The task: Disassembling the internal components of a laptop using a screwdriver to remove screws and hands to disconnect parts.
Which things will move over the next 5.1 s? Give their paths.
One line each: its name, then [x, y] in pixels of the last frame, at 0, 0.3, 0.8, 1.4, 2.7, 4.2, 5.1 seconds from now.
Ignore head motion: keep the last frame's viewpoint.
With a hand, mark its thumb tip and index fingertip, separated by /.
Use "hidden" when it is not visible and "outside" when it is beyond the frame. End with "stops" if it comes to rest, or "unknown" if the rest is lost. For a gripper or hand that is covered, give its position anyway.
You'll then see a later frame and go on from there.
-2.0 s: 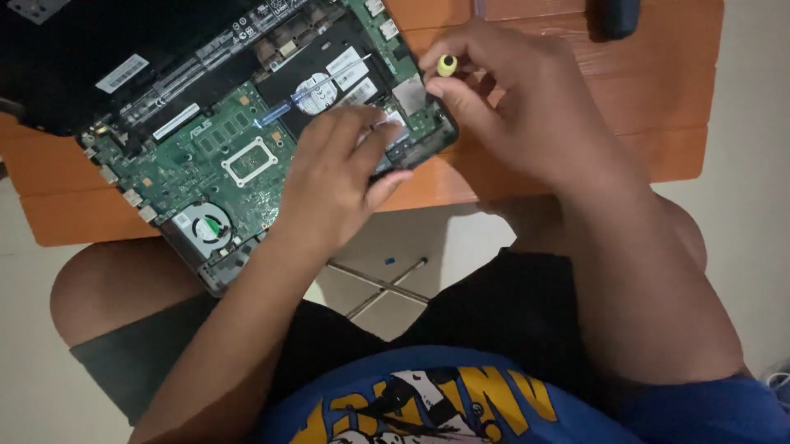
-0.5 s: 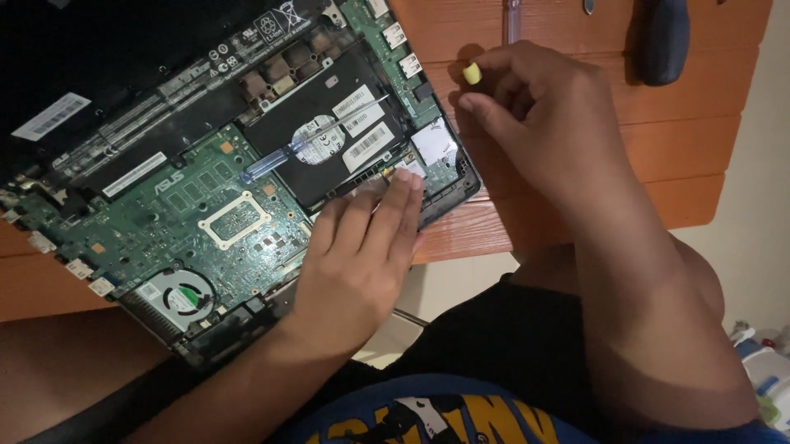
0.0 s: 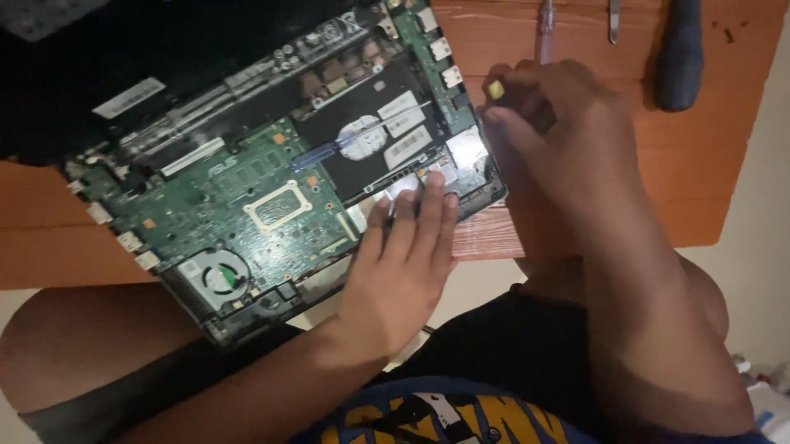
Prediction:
black precision screwdriver with yellow cap: [496, 99] hidden hidden hidden [494, 135] stops
screwdriver with translucent blue handle: [358, 136] [358, 136] [358, 136] [361, 145] [560, 59] [447, 208] [461, 214]
left hand: [457, 247]/[452, 198] [457, 248]/[454, 197] [442, 246]/[454, 199] [442, 246]/[455, 198] [447, 256]/[451, 191] [402, 189]/[418, 201] [437, 205]/[418, 204]
right hand: [493, 116]/[509, 75] [454, 111]/[451, 84] [434, 114]/[426, 93] [438, 116]/[430, 104] [699, 13]/[684, 27] [465, 212]/[464, 196] [479, 206]/[478, 195]

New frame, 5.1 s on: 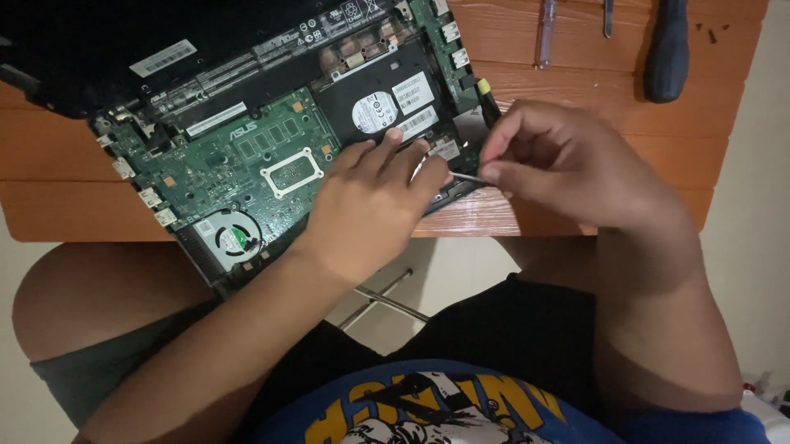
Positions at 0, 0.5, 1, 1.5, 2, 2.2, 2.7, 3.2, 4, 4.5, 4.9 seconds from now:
screwdriver with translucent blue handle: [469, 179] [571, 106] [573, 122] [558, 125] [549, 143] [554, 148] [562, 141] [558, 137] [542, 123] [559, 112] [554, 111]
left hand: [447, 174]/[429, 171] [446, 166]/[422, 171] [435, 185]/[422, 178] [435, 185]/[424, 172] [435, 185]/[423, 172] [438, 181]/[428, 166] [463, 139]/[461, 120] [522, 143]/[521, 146] [533, 139]/[535, 149] [520, 120]/[504, 126] [523, 125]/[536, 129]
right hand: [486, 176]/[485, 165] [601, 94]/[579, 91] [572, 113]/[568, 119] [558, 118]/[549, 121] [547, 146]/[538, 145] [548, 152]/[539, 143] [553, 147]/[548, 135] [535, 144]/[564, 140] [556, 84]/[576, 135] [529, 90]/[576, 104] [525, 112]/[568, 102]

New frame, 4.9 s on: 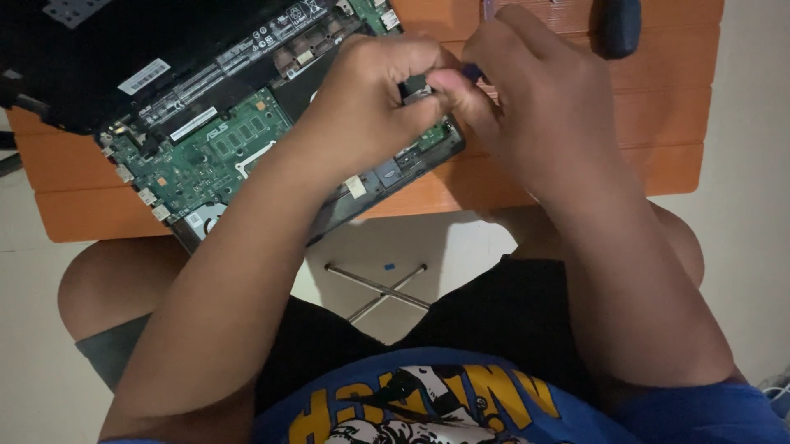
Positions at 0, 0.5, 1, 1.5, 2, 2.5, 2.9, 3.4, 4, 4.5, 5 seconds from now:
black precision screwdriver with yellow cap: [444, 91] [444, 91] [444, 91] [444, 91] [444, 91] [470, 87] [468, 65] [456, 71] [450, 82] [447, 83] [441, 97]
screwdriver with translucent blue handle: [459, 78] [456, 80] outside [355, 63] [325, 90] stops
left hand: [443, 97]/[451, 98] [441, 95]/[426, 91] [400, 138]/[377, 78] [393, 135]/[366, 125] [390, 124]/[374, 97] [392, 125]/[375, 90] [403, 147]/[396, 109] [403, 144]/[391, 107] [398, 143]/[390, 107] [397, 140]/[390, 106] [396, 124]/[400, 102]
right hand: [435, 83]/[482, 70] [438, 86]/[452, 75] [518, 2]/[540, 4] [395, 84]/[405, 73] [490, 66]/[495, 72] [490, 101]/[500, 117] [467, 95]/[477, 53] [446, 82]/[464, 79] [444, 85]/[453, 83] [449, 85]/[450, 88] [442, 107]/[445, 109]

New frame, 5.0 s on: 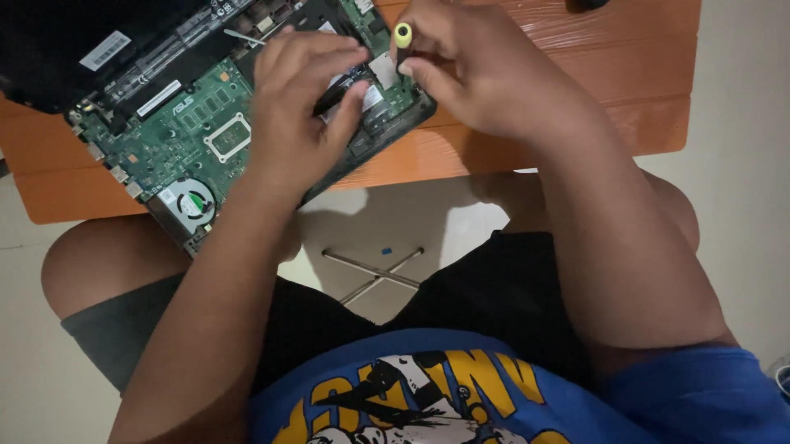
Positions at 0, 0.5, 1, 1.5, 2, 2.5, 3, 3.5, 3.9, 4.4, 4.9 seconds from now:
black precision screwdriver with yellow cap: [402, 49] [411, 46] [403, 42] [405, 36] [412, 30] [408, 36] [409, 35] [410, 31] [411, 32] [412, 37] [414, 38]
screwdriver with translucent blue handle: [259, 43] [259, 43] [259, 43] [259, 43] [259, 43] [259, 43] [259, 43] [259, 43] [259, 43] [307, 59] [301, 60]
left hand: [362, 82]/[365, 59] [400, 74]/[401, 68] [390, 66]/[399, 59] [399, 63]/[380, 70] [415, 57]/[377, 61] [413, 63]/[382, 67] [412, 63]/[384, 62] [416, 57]/[390, 60] [310, 52]/[332, 36] [295, 78]/[305, 75] [308, 73]/[307, 90]
right hand: [408, 63]/[410, 64] [394, 75]/[393, 34] [387, 48]/[397, 51] [393, 40]/[393, 31] [405, 30]/[405, 30] [393, 41]/[399, 42] [395, 41]/[398, 39] [403, 34]/[401, 33] [403, 37]/[411, 42] stops

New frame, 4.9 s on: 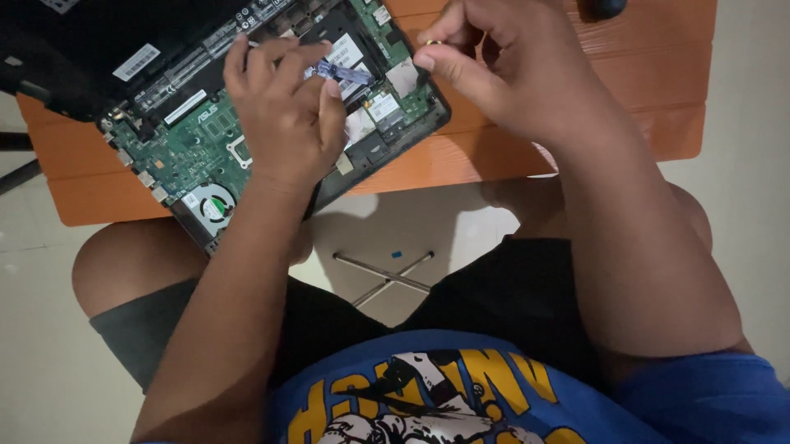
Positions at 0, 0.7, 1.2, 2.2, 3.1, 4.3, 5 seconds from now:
screwdriver with translucent blue handle: [321, 69] [308, 72] [321, 74] [302, 64] stops
left hand: [327, 82]/[324, 98] [336, 108]/[334, 105] [325, 94]/[332, 77] [423, 79]/[426, 59] [426, 75]/[411, 73] [424, 76]/[415, 65] [423, 72]/[422, 77]

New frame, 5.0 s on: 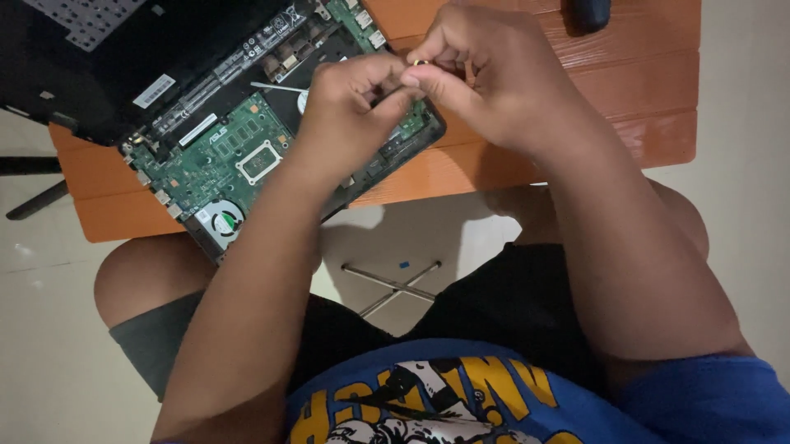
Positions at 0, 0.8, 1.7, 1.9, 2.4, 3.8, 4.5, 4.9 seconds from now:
left hand: [418, 91]/[416, 96] [417, 91]/[406, 88] [417, 91]/[419, 90] [418, 87]/[422, 92] [419, 86]/[402, 99] [415, 91]/[397, 96] [413, 105]/[423, 95] [387, 101]/[400, 104]

